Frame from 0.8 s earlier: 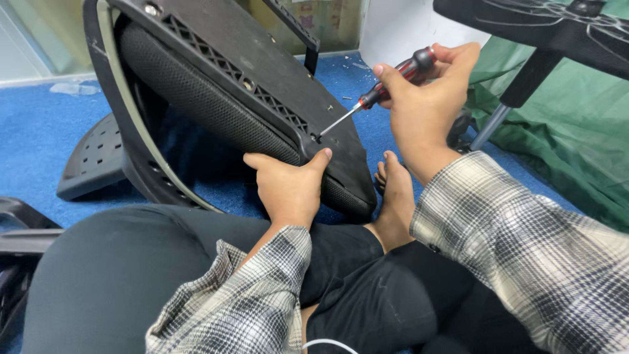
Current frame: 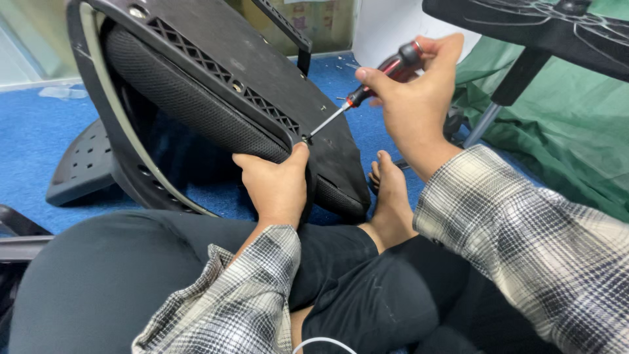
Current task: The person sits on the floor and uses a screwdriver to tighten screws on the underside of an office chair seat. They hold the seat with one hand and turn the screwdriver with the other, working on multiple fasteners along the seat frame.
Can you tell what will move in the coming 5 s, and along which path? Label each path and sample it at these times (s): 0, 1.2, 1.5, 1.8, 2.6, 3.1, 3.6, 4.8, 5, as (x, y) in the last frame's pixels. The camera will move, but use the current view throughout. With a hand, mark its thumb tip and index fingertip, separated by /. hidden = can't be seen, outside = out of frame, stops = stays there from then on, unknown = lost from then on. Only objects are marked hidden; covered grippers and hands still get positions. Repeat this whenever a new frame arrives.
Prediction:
red and black screwdriver: (363, 91) (363, 91) (361, 88) (357, 86) (357, 85) (369, 93) (361, 108) (358, 89) (356, 90)
left hand: (302, 144)/(260, 150) (305, 143)/(257, 155) (261, 129)/(252, 154) (310, 143)/(294, 133) (310, 151)/(292, 137) (309, 147)/(286, 138) (304, 149)/(289, 141) (269, 133)/(259, 137) (281, 141)/(255, 142)
right hand: (368, 73)/(417, 51) (369, 62)/(418, 40) (368, 63)/(412, 37) (358, 64)/(407, 41) (370, 46)/(411, 31) (386, 63)/(413, 41) (362, 96)/(376, 108) (377, 74)/(371, 62) (366, 64)/(370, 65)

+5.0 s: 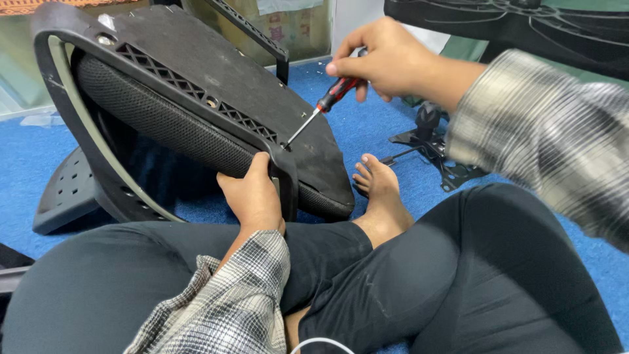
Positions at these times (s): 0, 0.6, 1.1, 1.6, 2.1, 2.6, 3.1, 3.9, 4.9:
left hand: (262, 154)/(238, 156) (293, 155)/(240, 151) (291, 154)/(239, 151) (293, 150)/(240, 154) (248, 144)/(240, 153) (259, 153)/(240, 156) (260, 152)/(239, 155) (278, 149)/(239, 148) (190, 164)/(240, 157)
right hand: (337, 72)/(342, 72) (340, 88)/(341, 85) (329, 80)/(331, 62) (337, 65)/(359, 27) (327, 78)/(371, 34) (326, 89)/(377, 57) (327, 75)/(374, 50) (328, 73)/(372, 43) (331, 89)/(376, 66)

